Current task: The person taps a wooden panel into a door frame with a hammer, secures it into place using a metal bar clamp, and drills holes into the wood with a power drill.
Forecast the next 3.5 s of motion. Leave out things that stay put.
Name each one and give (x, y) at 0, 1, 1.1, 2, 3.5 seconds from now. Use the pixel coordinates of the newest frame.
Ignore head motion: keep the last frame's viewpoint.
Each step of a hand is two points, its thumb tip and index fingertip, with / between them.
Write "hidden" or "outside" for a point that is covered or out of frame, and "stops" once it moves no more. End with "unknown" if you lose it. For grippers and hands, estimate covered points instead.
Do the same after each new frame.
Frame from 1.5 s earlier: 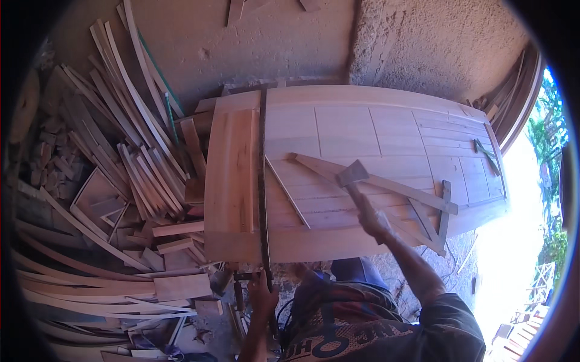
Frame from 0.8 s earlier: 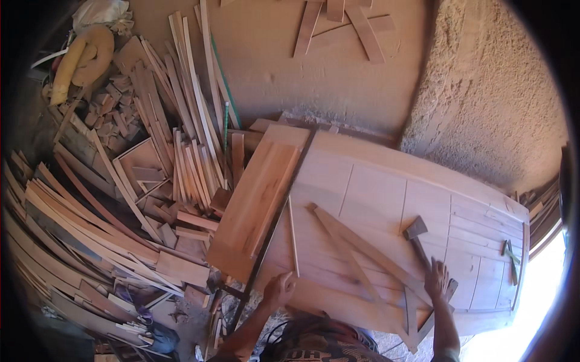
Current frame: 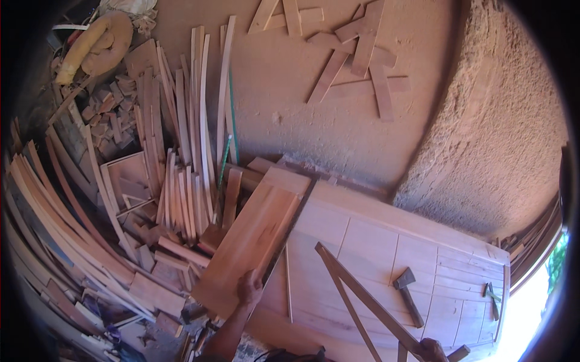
large triangular wooden square: (381, 317) (338, 39) (337, 37) (357, 62) (357, 62)
left hand: (260, 280)/(254, 269) (258, 246)/(246, 239) (259, 246)/(248, 238) (262, 238)/(251, 230) outside
right hand: (414, 350)/(420, 347) (363, 36)/(361, 40) (361, 36)/(360, 38) (311, 251)/(318, 238) outside

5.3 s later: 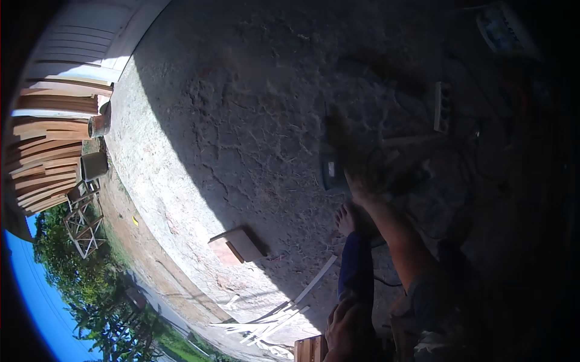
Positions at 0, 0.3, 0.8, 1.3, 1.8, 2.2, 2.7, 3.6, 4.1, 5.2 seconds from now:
dark green corded power drill: (331, 168) (364, 191) hidden hidden hidden hidden hidden hidden hidden hidden
left hand: (367, 319)/(365, 306) (358, 310)/(356, 298) (509, 288)/(510, 277) unknown
right hand: (353, 185)/(347, 167) (366, 220)/(366, 194) unknown

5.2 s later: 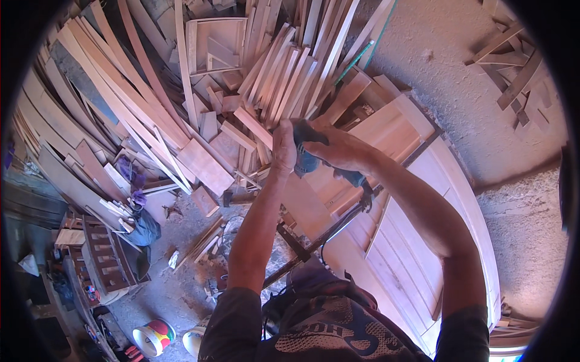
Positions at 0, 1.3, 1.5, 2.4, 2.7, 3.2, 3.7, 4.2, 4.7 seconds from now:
dark green corded power drill: (308, 145) (311, 155) (310, 156) stops
left hand: (284, 118)/(307, 127) (296, 123)/(307, 135) (294, 124)/(306, 137) (292, 128)/(304, 138) (295, 130)/(305, 142) (294, 132)/(301, 145) (295, 135)/(300, 150) (295, 137)/(303, 149) (295, 131)/(304, 143)
right hand: (305, 145)/(317, 147) (306, 149)/(315, 149) (306, 150)/(315, 151) (304, 151)/(323, 164) (304, 153)/(322, 166) (303, 156)/(319, 165) (304, 160)/(316, 166) (307, 161)/(313, 162) (306, 155)/(319, 164)

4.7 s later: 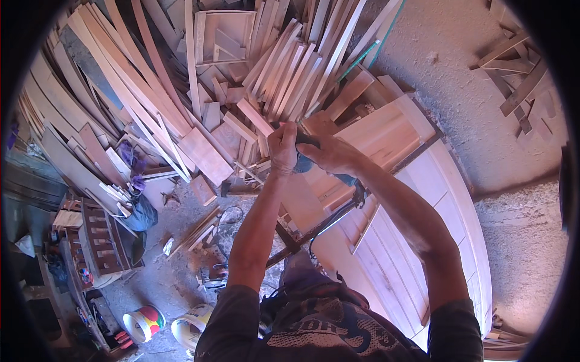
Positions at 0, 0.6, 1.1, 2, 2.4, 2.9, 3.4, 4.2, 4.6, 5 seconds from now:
dark green corded power drill: (306, 152) (319, 159) (321, 162) (316, 167) (317, 167) (320, 169) (320, 170) (318, 173) (319, 172) (330, 165)
left hand: (292, 123)/(300, 135) (301, 122)/(311, 137) (305, 127)/(314, 142) (301, 134)/(309, 149) (303, 139)/(311, 152) (305, 141)/(313, 153) (307, 143)/(313, 155) (306, 148)/(314, 158) (306, 144)/(314, 157) (313, 131)/(322, 145)
right hand: (300, 146)/(313, 157) (315, 152)/(328, 157) (319, 159)/(328, 167) (311, 164)/(323, 167) (312, 168)/(324, 168) (313, 169)/(324, 168) (313, 170)/(324, 169) (315, 174)/(320, 168) (317, 172)/(320, 165) (327, 168)/(332, 164)

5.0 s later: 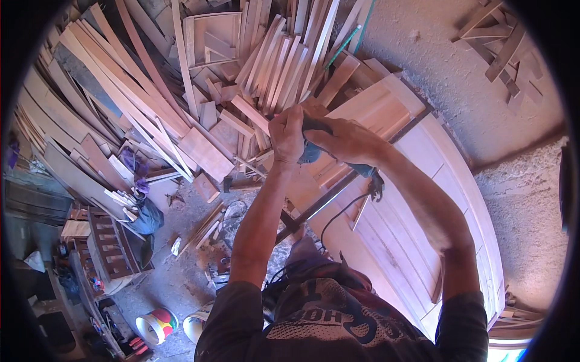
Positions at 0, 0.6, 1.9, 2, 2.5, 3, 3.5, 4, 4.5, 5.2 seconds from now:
dark green corded power drill: (314, 138) (326, 159) (327, 163) (321, 163) (323, 164) (323, 165) (324, 167) (325, 169) (326, 167) (375, 165)
left hand: (295, 108)/(306, 121) (309, 129)/(320, 140) (307, 136)/(316, 145) (305, 139)/(312, 146) (308, 140)/(317, 148) (307, 140)/(317, 149) (307, 143)/(317, 152) (310, 147)/(318, 154) (310, 144)/(318, 153) (385, 144)/(380, 141)
right hand: (309, 137)/(317, 136) (324, 158)/(325, 150) (321, 166)/(324, 158) (317, 168)/(321, 159) (320, 168)/(325, 162) (321, 170)/(328, 166) (321, 171)/(324, 162) (321, 173)/(323, 164) (323, 170)/(324, 163) (369, 205)/(369, 181)

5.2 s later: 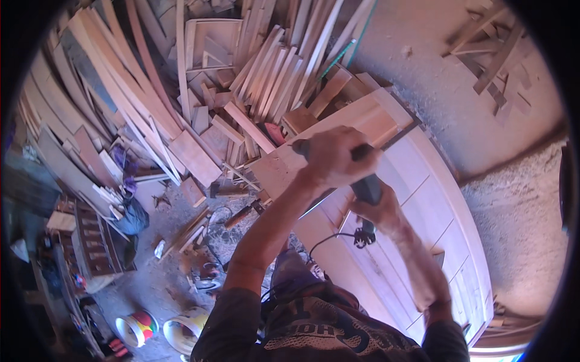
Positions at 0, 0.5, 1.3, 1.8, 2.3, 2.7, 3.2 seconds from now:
dark green corded power drill: (358, 167) (363, 190) (406, 210) (426, 218) (438, 201) (456, 127) (426, 93)
left hand: (368, 147)/(364, 144) (306, 271)/(307, 267) (282, 205)/(292, 201) (289, 198)/(297, 197) (262, 281)/(259, 273) (318, 199)/(313, 205) (425, 73)/(423, 77)
right hand: (352, 206)/(353, 184) (382, 217)/(376, 205) (421, 247)/(409, 229) (434, 258)/(429, 237) (441, 236)/(439, 219) (460, 150)/(458, 142) (431, 104)/(430, 99)

